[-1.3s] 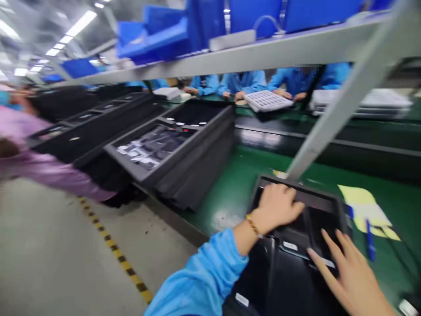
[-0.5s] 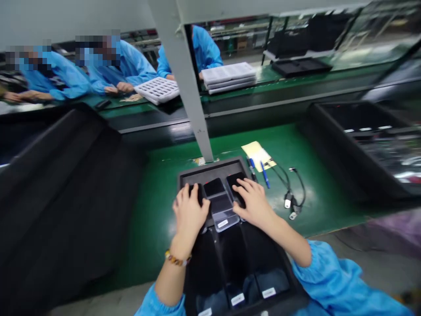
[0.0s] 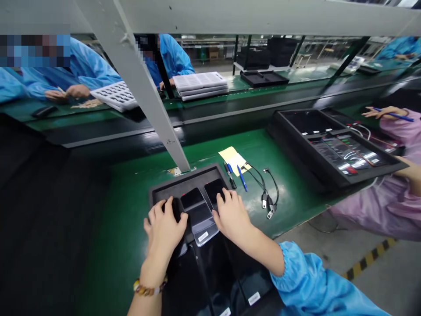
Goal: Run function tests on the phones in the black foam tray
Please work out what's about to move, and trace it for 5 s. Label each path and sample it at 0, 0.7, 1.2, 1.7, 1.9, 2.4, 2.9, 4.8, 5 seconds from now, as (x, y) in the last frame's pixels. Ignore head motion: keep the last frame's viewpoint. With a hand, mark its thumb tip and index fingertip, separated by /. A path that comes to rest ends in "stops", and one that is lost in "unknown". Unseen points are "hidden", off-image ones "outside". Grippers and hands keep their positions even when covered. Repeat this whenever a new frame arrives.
smartphone with white label: (172, 215) (171, 230) stops
left hand: (180, 212)/(172, 199) (197, 206)/(190, 194) (208, 203)/(200, 194) (212, 202)/(200, 195) (209, 202)/(199, 194) (209, 201)/(202, 195) (209, 201)/(200, 198) (153, 244)/(160, 236) (153, 240)/(160, 230)
right hand: (217, 211)/(219, 195) (216, 208)/(216, 194) (215, 206)/(214, 191) (213, 202)/(213, 190) (211, 202)/(215, 187) (217, 204)/(222, 191) (219, 210)/(222, 194) (246, 215)/(233, 207) (225, 212)/(215, 206)

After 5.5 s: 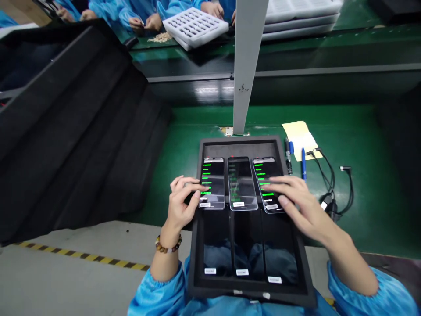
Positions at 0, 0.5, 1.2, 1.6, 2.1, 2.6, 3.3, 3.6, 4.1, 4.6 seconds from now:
left hand: (199, 191)/(206, 192) (192, 189)/(201, 189) (194, 189)/(202, 187) (195, 189)/(204, 187) (194, 188)/(202, 188) (194, 193)/(201, 192) (193, 194)/(204, 187) (198, 172)/(205, 162) (207, 183)/(210, 170) (200, 225)/(208, 209)
right hand: (279, 201)/(264, 191) (292, 193)/(279, 182) (295, 205)/(281, 196) (300, 203)/(287, 201) (301, 200)/(286, 194) (298, 210)/(285, 205) (270, 185)/(258, 175) (240, 167)/(230, 161) (241, 180)/(230, 172) (249, 220)/(232, 210)

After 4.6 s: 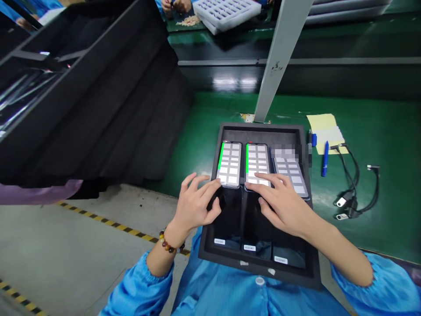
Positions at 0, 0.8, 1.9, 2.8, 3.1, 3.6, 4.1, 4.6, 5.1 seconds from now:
left hand: (215, 198)/(224, 184) (226, 195)/(236, 188) (230, 155)/(241, 145) (229, 151)/(236, 144) (225, 165)/(233, 156) (216, 198)/(230, 188) (221, 187)/(233, 180) (214, 180)/(224, 172) (213, 175)/(224, 167)
right hand: (263, 199)/(247, 188) (287, 203)/(272, 190) (271, 152)/(261, 145) (266, 152)/(255, 145) (268, 167)/(256, 159) (275, 204)/(255, 190) (266, 191)/(246, 177) (267, 184)/(252, 175) (283, 182)/(267, 171)

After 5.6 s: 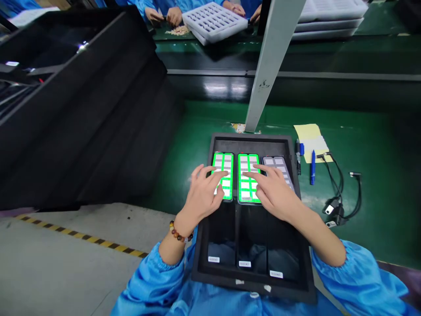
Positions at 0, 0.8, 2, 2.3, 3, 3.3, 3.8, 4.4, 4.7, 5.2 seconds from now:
left hand: (218, 185)/(229, 176) (206, 178)/(215, 170) (209, 177)/(218, 170) (222, 180)/(231, 171) (223, 179)/(233, 170) (208, 176)/(216, 169) (226, 172)/(234, 163) (221, 159)/(229, 149) (206, 151)/(211, 143) (206, 152)/(211, 146)
right hand: (259, 187)/(243, 176) (273, 178)/(258, 170) (275, 166)/(262, 160) (293, 152)/(284, 144) (294, 152)/(285, 145) (293, 153)/(284, 145) (293, 153)/(283, 145) (293, 154)/(284, 146) (280, 163)/(268, 157) (286, 194)/(270, 185)

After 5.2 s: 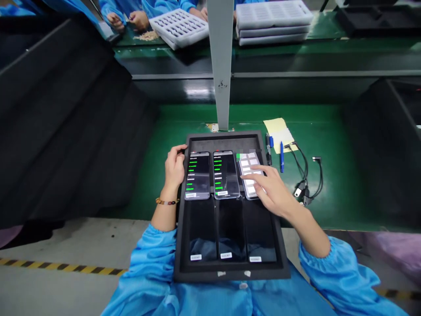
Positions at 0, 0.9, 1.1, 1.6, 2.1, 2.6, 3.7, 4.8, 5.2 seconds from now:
right hand: (257, 184)/(243, 178) (283, 202)/(268, 189) (278, 192)/(265, 179) (264, 161)/(255, 153) (249, 160)/(239, 152) (257, 157)/(246, 151) (269, 202)/(253, 188) (255, 183)/(243, 172) (254, 179)/(244, 169)

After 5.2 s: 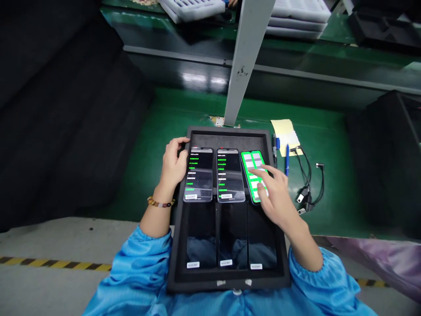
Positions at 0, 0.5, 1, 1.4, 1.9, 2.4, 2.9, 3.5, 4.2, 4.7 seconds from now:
blue pen: (287, 161) (287, 161) (287, 161) (287, 156) (309, 191) (269, 218) (216, 209) (216, 208) (217, 207) (260, 203)
left hand: (184, 151)/(190, 142) (185, 151)/(190, 142) (184, 151)/(190, 142) (184, 150)/(189, 141) (185, 151)/(189, 141) (186, 155)/(193, 148) (190, 156)/(195, 151) (190, 157)/(195, 152) (189, 156)/(190, 146) (188, 157)/(190, 147)
right hand: (262, 184)/(250, 172) (256, 176)/(245, 166) (292, 164)/(284, 156) (286, 157)/(287, 153) (302, 183)/(295, 180) (233, 199)/(245, 208) (201, 195)/(211, 206) (200, 194)/(211, 205) (204, 193)/(214, 204) (234, 186)/(245, 194)

